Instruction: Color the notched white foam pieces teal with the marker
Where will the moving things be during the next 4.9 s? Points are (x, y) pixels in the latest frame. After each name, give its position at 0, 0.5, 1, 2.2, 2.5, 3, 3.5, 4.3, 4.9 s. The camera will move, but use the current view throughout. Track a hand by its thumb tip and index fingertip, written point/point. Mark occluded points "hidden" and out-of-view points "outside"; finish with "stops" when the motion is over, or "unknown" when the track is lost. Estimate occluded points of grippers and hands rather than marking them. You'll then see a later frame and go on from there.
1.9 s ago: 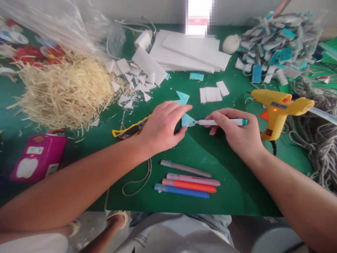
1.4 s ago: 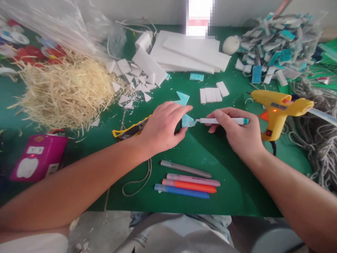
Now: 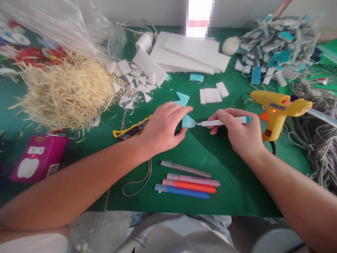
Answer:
white marker with teal end: (224, 122) (222, 121) (221, 126) (221, 123) (217, 124) (219, 125) (220, 127) (219, 122) (222, 123)
right hand: (212, 111)/(210, 122) (210, 112)/(209, 122) (208, 114)/(206, 126) (209, 113)/(205, 123) (203, 116)/(204, 124) (204, 115)/(204, 125) (206, 115)/(206, 126) (205, 114)/(206, 121) (208, 112)/(207, 123)

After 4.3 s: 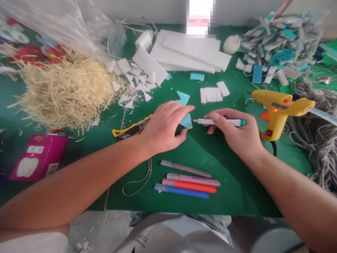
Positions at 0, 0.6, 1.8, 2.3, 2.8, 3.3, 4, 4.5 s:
white marker with teal end: (220, 122) (222, 123) (232, 119) (240, 126) (235, 128) (230, 129) (221, 133) (203, 169)
translucent teal marker cap: hidden hidden (178, 135) (183, 125) (193, 126) (200, 127) (193, 132) (183, 163)
left hand: (181, 126)/(192, 110) (181, 126)/(193, 110) (172, 138)/(178, 134) (188, 125)/(192, 112) (189, 128)/(197, 126) (200, 128)/(200, 126) (198, 136)/(201, 134) (194, 137)/(197, 130)
right hand: (205, 114)/(206, 121) (209, 111)/(208, 123) (224, 103)/(216, 116) (242, 114)/(227, 123) (229, 115)/(221, 125) (224, 127)/(220, 127) (259, 119)/(221, 120) (210, 112)/(215, 90)

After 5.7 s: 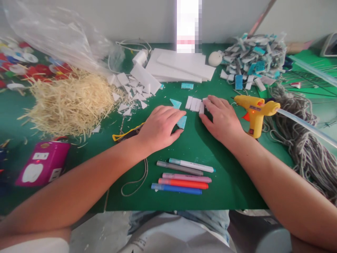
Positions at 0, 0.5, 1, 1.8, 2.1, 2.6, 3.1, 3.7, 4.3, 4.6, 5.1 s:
pointed foam piece, teal on one side: (182, 123) (181, 129) (192, 121) (214, 117) (214, 118) (213, 118) (213, 118) hidden hidden hidden hidden
notched foam piece, teal on one side: (176, 103) (176, 103) (176, 103) (172, 106) (172, 106) (169, 107) (164, 106) (165, 104) (178, 103) (178, 105) (179, 110)
small white foam rectangle: (189, 103) (183, 103) (183, 103) (183, 103) (183, 103) (183, 103) (183, 103) (183, 103) (181, 98) (184, 107) (183, 110)
small white foam rectangle: (193, 104) (185, 108) (185, 108) (185, 108) (185, 108) (185, 108) (185, 108) (185, 108) (186, 106) (189, 109) (190, 112)
small white foam rectangle: (197, 105) (189, 111) (189, 111) (189, 111) (189, 111) (189, 111) (189, 111) (189, 111) (190, 110) (193, 110) (195, 112)
small white foam rectangle: (202, 108) (194, 119) (195, 118) (195, 118) (195, 118) (195, 118) (195, 118) (195, 118) (197, 116) (197, 115) (200, 115)
wider white foam rectangle: (205, 101) (201, 116) (203, 115) (203, 115) (203, 115) (203, 115) (203, 115) (203, 115) (206, 116) stops
left hand: (180, 126)/(184, 115) (182, 132)/(188, 118) (191, 117)/(193, 115) (168, 113)/(170, 99) (166, 113)/(175, 96) (167, 110)/(175, 98) (164, 105)/(166, 90) (161, 108)/(166, 93) (174, 105)/(188, 94) (178, 115)/(190, 99) (185, 118)/(193, 103)
right hand: (202, 114)/(201, 103) (197, 123)/(194, 110) (184, 134)/(191, 110) (219, 122)/(205, 109) (208, 123)/(198, 104) (201, 121)/(199, 101) (202, 121)/(199, 103) (198, 124)/(193, 106) (198, 121)/(192, 107) (198, 120)/(191, 108) (202, 122)/(196, 105)

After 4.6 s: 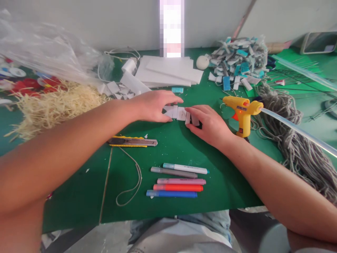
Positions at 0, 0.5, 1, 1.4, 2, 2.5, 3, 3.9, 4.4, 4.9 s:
notched foam piece, teal on one side: (168, 110) (170, 115) (162, 121) (161, 120) stops
small white foam rectangle: (175, 112) (174, 115) (168, 120) stops
small white foam rectangle: (180, 113) (181, 116) (176, 121) (182, 119) (175, 122) stops
small white foam rectangle: (184, 114) (185, 115) (182, 115) (187, 120) (181, 123) stops
gray piece of string: (131, 197) (131, 197) (131, 197) (131, 197) (131, 197) (133, 193) (145, 164) (129, 138) (127, 158) (113, 198)
left hand: (170, 120)/(181, 103) (177, 122)/(184, 106) (171, 126)/(179, 109) (185, 129)/(194, 109) (119, 108)/(121, 108) (128, 162)/(133, 161) (133, 155)/(134, 158) (82, 143)/(75, 132) (103, 169)/(112, 165) (154, 153)/(152, 161)
right hand: (189, 123)/(182, 111) (193, 125)/(187, 109) (193, 124)/(188, 110) (211, 129)/(202, 116) (204, 120)/(197, 109) (197, 122)/(190, 112) (195, 125)/(185, 113) (186, 137)/(186, 139) (191, 127)/(189, 129) (207, 111)/(201, 113)

